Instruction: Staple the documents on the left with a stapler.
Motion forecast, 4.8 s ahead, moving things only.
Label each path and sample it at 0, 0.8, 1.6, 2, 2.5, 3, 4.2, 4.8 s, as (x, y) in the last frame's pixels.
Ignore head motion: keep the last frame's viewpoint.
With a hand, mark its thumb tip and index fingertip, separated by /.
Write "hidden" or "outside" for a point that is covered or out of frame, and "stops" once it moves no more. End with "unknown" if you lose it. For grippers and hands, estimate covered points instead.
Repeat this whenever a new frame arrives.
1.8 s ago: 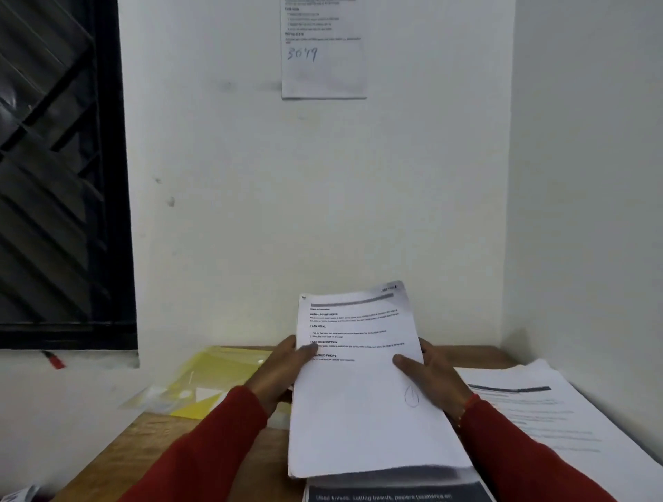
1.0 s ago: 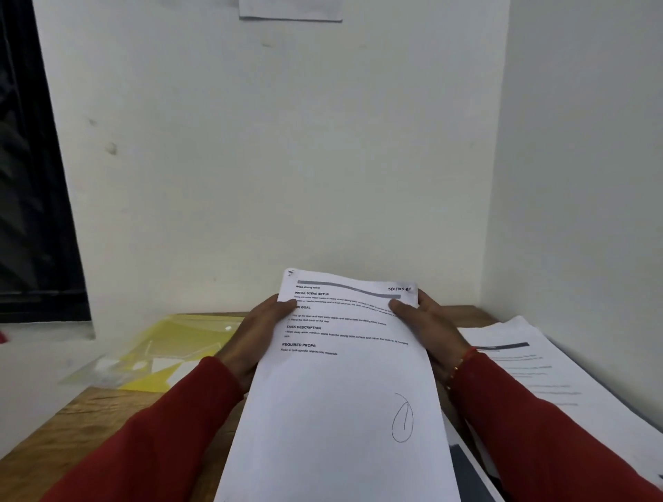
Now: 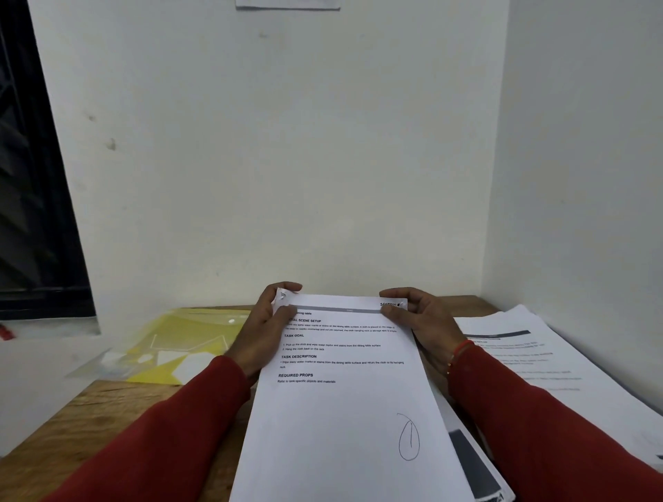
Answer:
white paper stack with circled mark: (347, 387) (345, 400) (327, 409) (319, 413) (320, 415) (319, 422) (315, 427) (315, 429)
small blue and silver stapler: hidden hidden (346, 315) (341, 293) (335, 311) (341, 307) stops
left hand: (292, 310)/(302, 290) (295, 326)/(302, 335) (296, 336)/(298, 343) (299, 329)/(301, 333) (301, 317)/(306, 313) (304, 316)/(303, 317) (308, 316)/(302, 317) (310, 315)/(303, 316)
right hand: (383, 310)/(381, 297) (385, 327)/(385, 313) (347, 318)/(358, 316) (337, 302)/(339, 292) (329, 320)/(336, 303) (338, 313)/(345, 295) (335, 312)/(338, 295) (337, 307)/(341, 292)

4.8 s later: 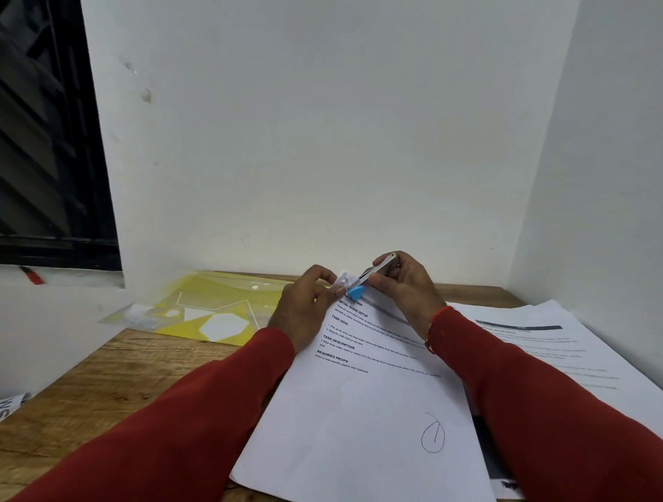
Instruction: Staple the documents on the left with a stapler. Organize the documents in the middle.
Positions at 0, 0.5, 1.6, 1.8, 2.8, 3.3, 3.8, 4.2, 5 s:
white paper stack with circled mark: (373, 388) (378, 388) (187, 426) (111, 444) stops
paper stack with dark gray bands: (487, 445) (487, 445) (487, 445) (487, 445) (401, 297) (440, 278) (468, 294) (447, 294) (375, 234)
small blue and silver stapler: (370, 276) (399, 255) (408, 300) (408, 302) hidden hidden hidden hidden hidden
left hand: (341, 286)/(334, 286) (336, 286)/(337, 284) (244, 289)/(233, 298) (330, 322)/(291, 351) (337, 239)/(325, 233) (364, 264)/(363, 258) (382, 257)/(367, 248) (375, 236)/(367, 230) (294, 229)/(287, 222)
right hand: (369, 281)/(374, 266) (402, 252)/(402, 252) (405, 299)/(419, 297) (404, 302)/(418, 303) (449, 251)/(451, 237) (498, 253)/(526, 221) (372, 166)/(383, 67) (381, 156)/(408, 25) (502, 281)/(519, 269)

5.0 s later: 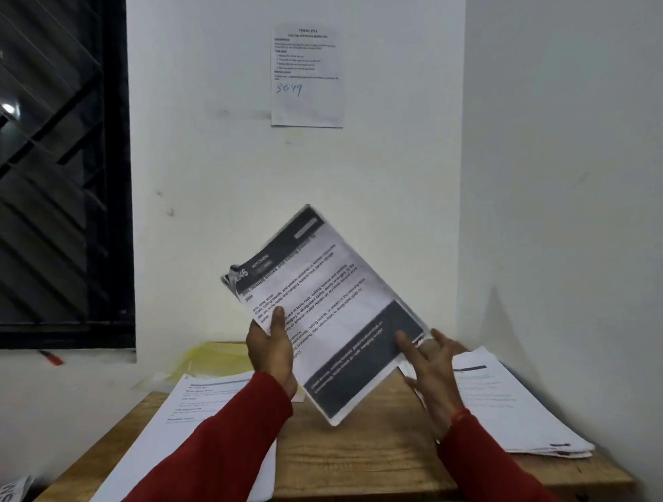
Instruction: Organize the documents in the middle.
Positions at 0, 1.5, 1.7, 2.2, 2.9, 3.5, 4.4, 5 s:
paper stack with dark gray bands: (326, 311) (362, 349) (365, 359) (360, 371) (349, 380) (342, 393) (352, 399) (349, 393)
left hand: (279, 309)/(275, 305) (295, 364)/(296, 342) (296, 377)/(301, 359) (291, 346)/(301, 337) (296, 335)/(299, 332) (297, 340)/(299, 329) (294, 326)/(303, 321) (289, 320)/(301, 324)
right hand: (399, 334)/(422, 325) (413, 357)/(418, 344) (414, 372)/(418, 357) (382, 318)/(396, 278) (374, 350)/(371, 342) (362, 355)/(359, 344) (371, 343)/(367, 332) (374, 341)/(370, 329)

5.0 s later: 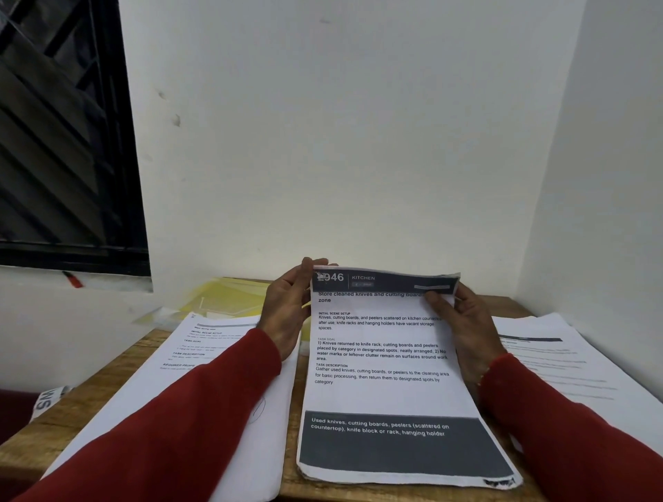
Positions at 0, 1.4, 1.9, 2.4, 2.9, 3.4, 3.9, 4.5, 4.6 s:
paper stack with dark gray bands: (390, 360) (384, 384) (381, 384) (380, 383) (384, 387) (384, 389) (386, 391) (400, 411) (403, 411)
left hand: (314, 260)/(330, 266) (330, 289)/(335, 297) (329, 289)/(334, 296) (329, 287)/(334, 290) (329, 287)/(332, 280) (327, 289)/(333, 281) (329, 292)/(335, 286) (339, 325)/(337, 317) (340, 326)/(338, 321)
right hand: (426, 296)/(422, 279) (419, 312)/(421, 299) (428, 301)/(431, 292) (433, 298)/(434, 290) (436, 297)/(435, 288) (432, 301)/(431, 292) (433, 304)/(431, 295) (435, 330)/(430, 320) (436, 329)/(430, 319)

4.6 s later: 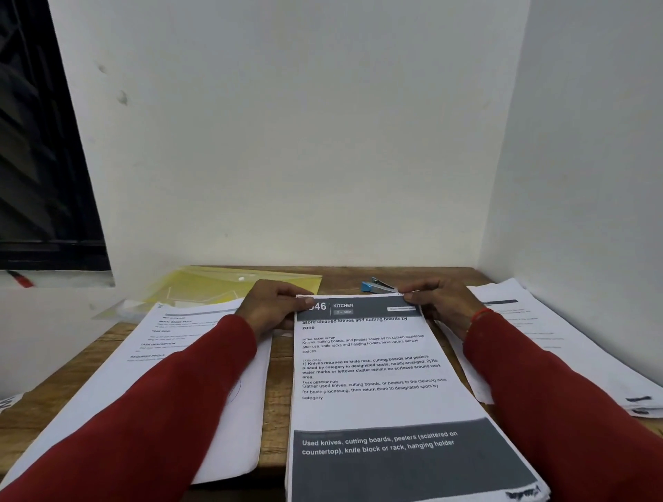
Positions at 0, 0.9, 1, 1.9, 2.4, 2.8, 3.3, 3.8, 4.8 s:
small blue and silver stapler: (378, 286) (372, 274) (374, 268) (333, 270) (329, 278) (328, 279) (326, 282) (359, 254) (349, 261)
left hand: (313, 304)/(311, 300) (317, 298)/(314, 291) (314, 295)/(310, 288) (311, 291)/(308, 286) (313, 290)/(309, 285) (312, 292)/(309, 287) stops
right hand: (405, 300)/(399, 291) (374, 284)/(382, 279) (374, 277)/(378, 269) (334, 274)/(332, 265) (327, 279)/(327, 273) (324, 281)/(325, 274) (321, 283)/(324, 278) (358, 246)/(358, 253) (350, 263)/(359, 246)

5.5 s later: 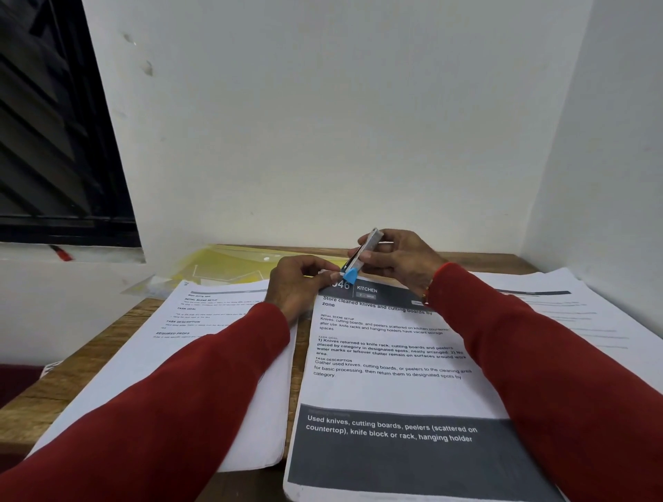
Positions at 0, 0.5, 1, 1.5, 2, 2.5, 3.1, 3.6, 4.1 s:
small blue and silver stapler: (362, 256) (356, 261) (356, 260) (354, 259) (385, 259) (366, 247) (356, 260) (359, 262) (402, 256)
right hand: (360, 259)/(361, 247) (352, 265)/(353, 253) (352, 265)/(354, 253) (351, 262)/(354, 251) (377, 270)/(385, 252) (363, 251)/(365, 238) (354, 265)/(355, 251) (354, 262)/(356, 253) (396, 259)/(409, 247)

